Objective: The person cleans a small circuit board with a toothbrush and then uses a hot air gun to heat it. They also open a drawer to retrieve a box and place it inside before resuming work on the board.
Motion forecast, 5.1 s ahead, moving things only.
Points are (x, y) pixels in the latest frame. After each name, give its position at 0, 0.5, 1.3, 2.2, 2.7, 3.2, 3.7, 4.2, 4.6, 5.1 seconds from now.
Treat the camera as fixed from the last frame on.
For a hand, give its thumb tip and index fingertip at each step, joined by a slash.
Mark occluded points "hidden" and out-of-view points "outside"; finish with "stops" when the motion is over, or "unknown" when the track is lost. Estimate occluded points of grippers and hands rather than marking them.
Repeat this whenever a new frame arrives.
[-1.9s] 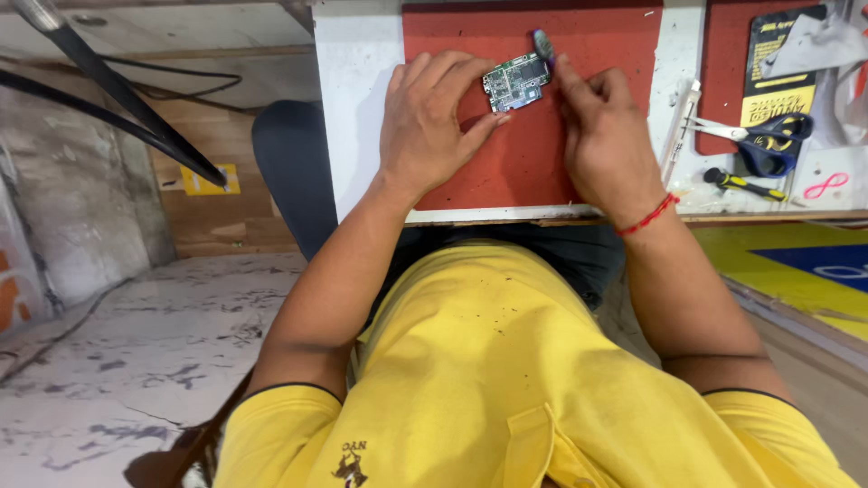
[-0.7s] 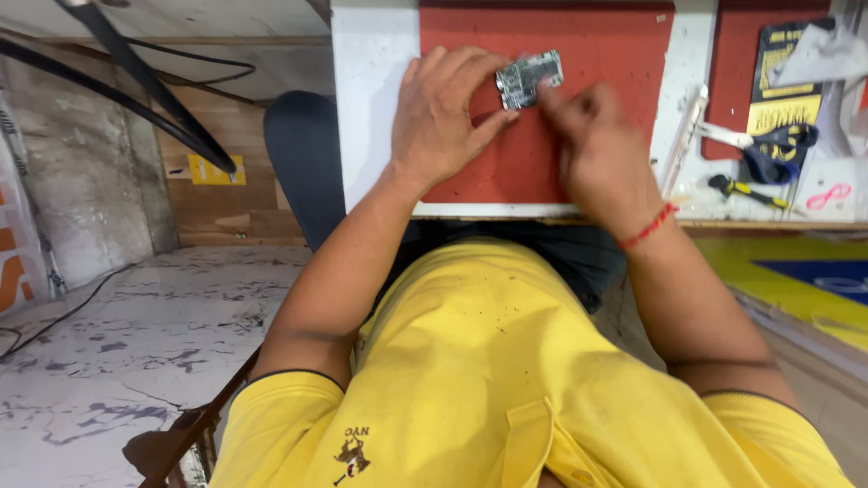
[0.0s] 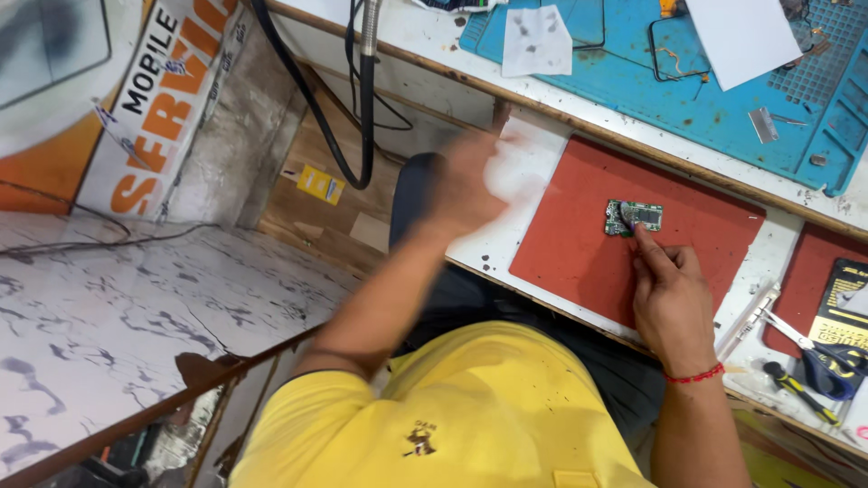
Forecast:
small green circuit board: (633, 218) (633, 218) (642, 220) (646, 223) (644, 226) (644, 225) (652, 226) (652, 220) (651, 229) (653, 227)
purple and teal toothbrush: (637, 233) (645, 238) (666, 225) (642, 234) (669, 246) (670, 233) (643, 239) (658, 247) (659, 242) (632, 245)
left hand: (536, 185)/(515, 144) (119, 82)/(102, 94) (623, 240)/(639, 188) (617, 243)/(637, 183) (620, 248)/(639, 195) (625, 249)/(639, 202) stops
right hand: (635, 258)/(635, 228) (639, 260)/(640, 232) (675, 279)/(665, 228) (660, 278)/(648, 233) (664, 297)/(654, 247) (668, 277)/(664, 236) (663, 280)/(652, 234) (668, 287)/(663, 242) (673, 278)/(667, 240) (662, 284)/(648, 239)

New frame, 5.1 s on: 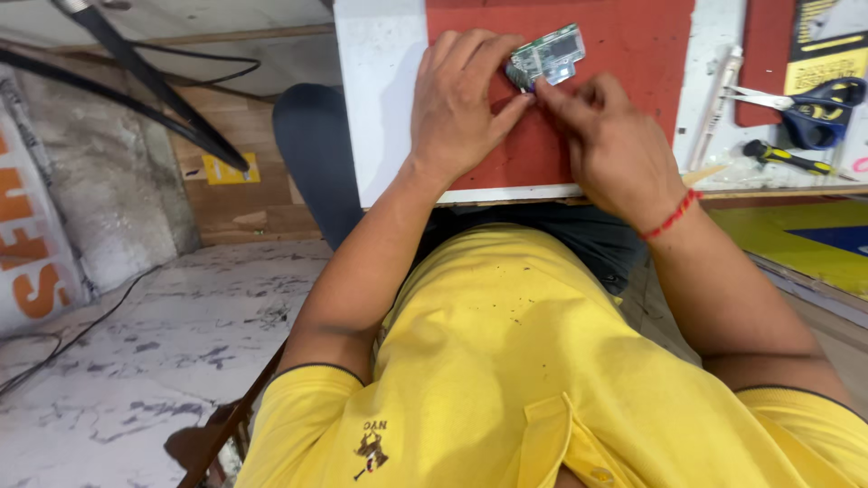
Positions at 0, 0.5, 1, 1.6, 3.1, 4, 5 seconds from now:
purple and teal toothbrush: (534, 91) (581, 88) (543, 96) (581, 48) (581, 55) (584, 52) (571, 48)
right hand: (585, 118)/(547, 75) (608, 133)/(587, 73) (602, 121)/(562, 79) (605, 114)/(573, 65) (601, 99)/(581, 52) (605, 116)/(574, 67) (602, 90)/(575, 39)

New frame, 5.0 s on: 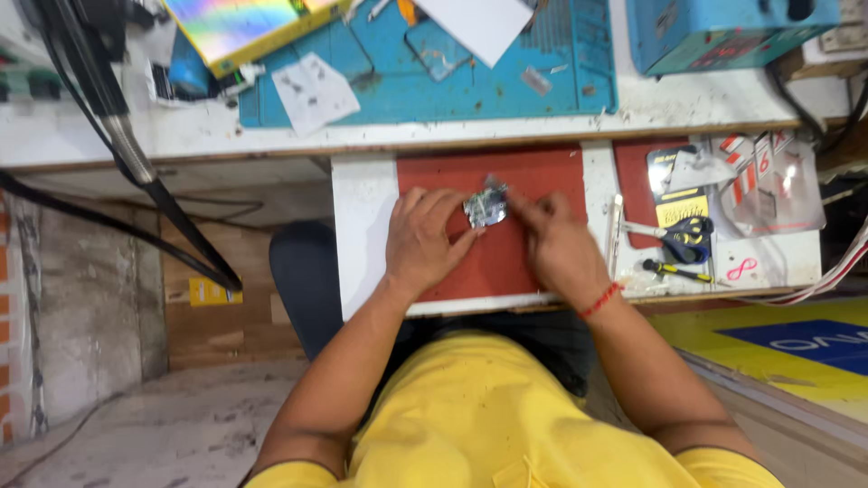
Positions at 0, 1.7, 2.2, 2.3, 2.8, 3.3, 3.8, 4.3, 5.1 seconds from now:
small green circuit board: (486, 206) (493, 206) (478, 187) (478, 187) (478, 187) (478, 187) (478, 187) (471, 200) (465, 202)
purple and teal toothbrush: (507, 199) (534, 215) (540, 203) (540, 203) (540, 203) (540, 203) (540, 203) (522, 220) (487, 220)
left hand: (478, 232)/(465, 195) (481, 232)/(470, 198) outside/(660, 375) (622, 459)/(621, 356) (372, 263)/(342, 228) (408, 313)/(391, 283) (464, 241)/(458, 235) (468, 227)/(449, 192) (461, 226)/(442, 194)
right hand: (533, 226)/(510, 192) (545, 220)/(544, 207) unknown

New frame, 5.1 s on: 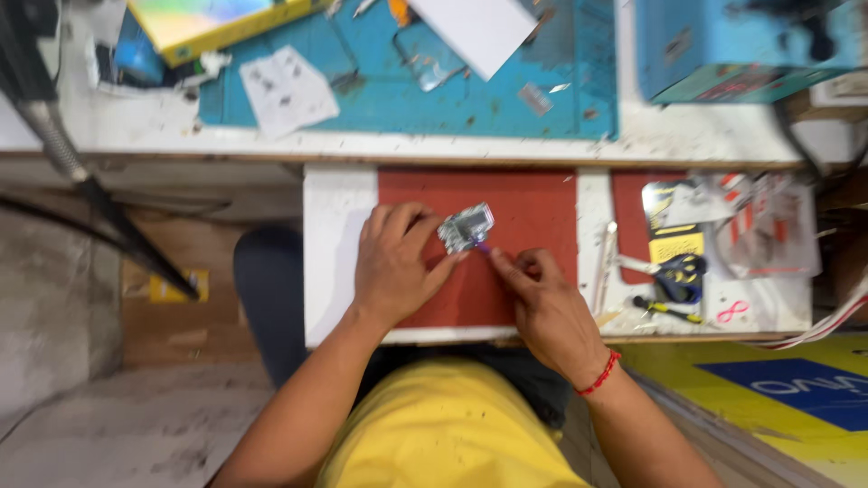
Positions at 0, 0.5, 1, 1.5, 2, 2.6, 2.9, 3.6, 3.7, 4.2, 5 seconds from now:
small green circuit board: (465, 229) (463, 226) (460, 230) (453, 228) (453, 228) (483, 226) (466, 229) (463, 222) (460, 226) stops
purple and teal toothbrush: (488, 252) (482, 255) (486, 242) (470, 236) (492, 241) (490, 253) (506, 234) (477, 251) (497, 228) (488, 239) (472, 251)
left hand: (459, 255)/(441, 219) (455, 256)/(437, 219) (485, 277)/(466, 224) (543, 343)/(532, 268) outside (461, 258)/(449, 215) (460, 256)/(445, 215) (452, 253)/(435, 215) (455, 254)/(435, 216) (451, 253)/(430, 215) (450, 263)/(426, 212)
right hand: (528, 294)/(493, 250) (519, 291)/(481, 253) (518, 281)/(493, 243) (492, 269)/(482, 241) (510, 275)/(501, 250) (527, 286)/(504, 246) (524, 283)/(500, 243) (515, 286)/(489, 243) (516, 275)/(493, 234) (511, 284)/(486, 250) (501, 283)/(473, 248)

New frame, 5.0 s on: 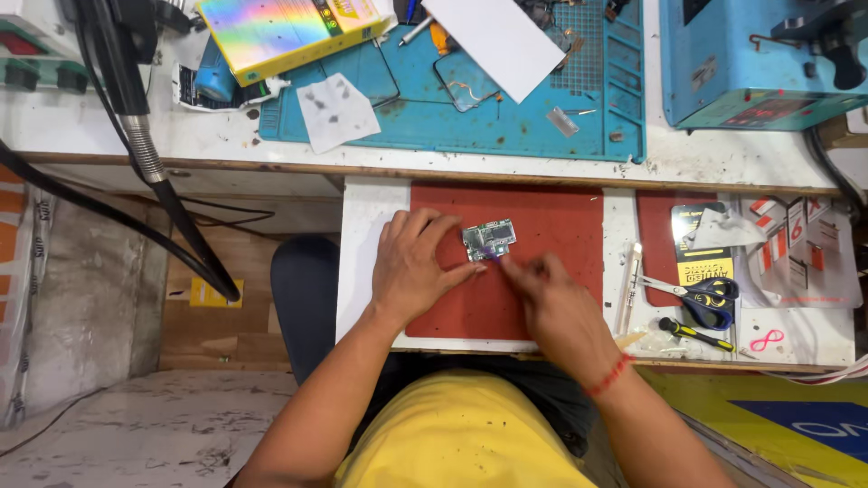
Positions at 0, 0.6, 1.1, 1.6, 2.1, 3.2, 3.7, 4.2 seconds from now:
purple and teal toothbrush: (499, 262) (502, 274) (502, 271) (516, 264) (498, 275) (514, 246) (513, 247) (507, 253)
right hand: (527, 295)/(500, 259) (543, 310)/(520, 266) (540, 310)/(518, 272) (535, 299)/(519, 266) (530, 307)/(511, 270) (527, 288)/(511, 252) stops

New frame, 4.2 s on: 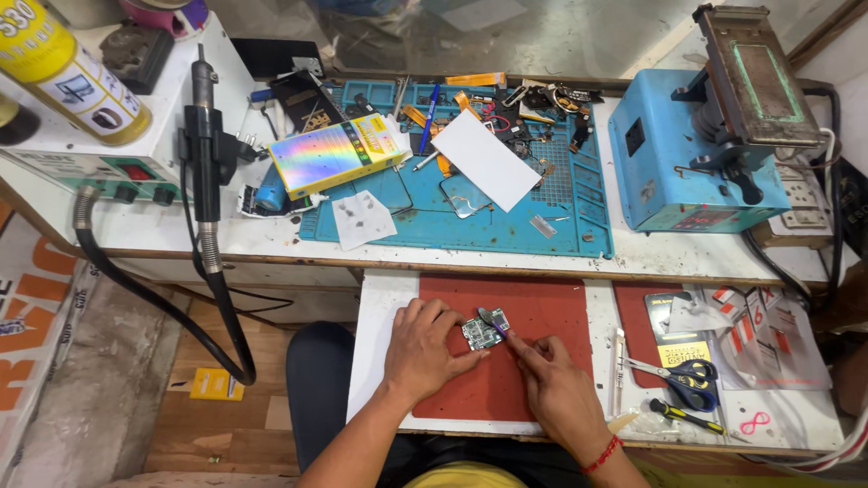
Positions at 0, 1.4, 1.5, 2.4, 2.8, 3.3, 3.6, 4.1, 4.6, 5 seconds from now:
purple and teal toothbrush: (505, 336) (502, 338) (502, 337) (516, 338) (497, 358) (497, 357) (512, 340) (505, 352) (524, 342) (497, 356)
right hand: (524, 364)/(508, 331) (518, 367)/(507, 332) (518, 366)/(506, 331) (535, 378)/(516, 339) (536, 391)/(509, 349) (541, 391)/(512, 348) (534, 377)/(513, 336) (536, 394)/(514, 351) (548, 382)/(526, 333) (533, 401)/(507, 359)

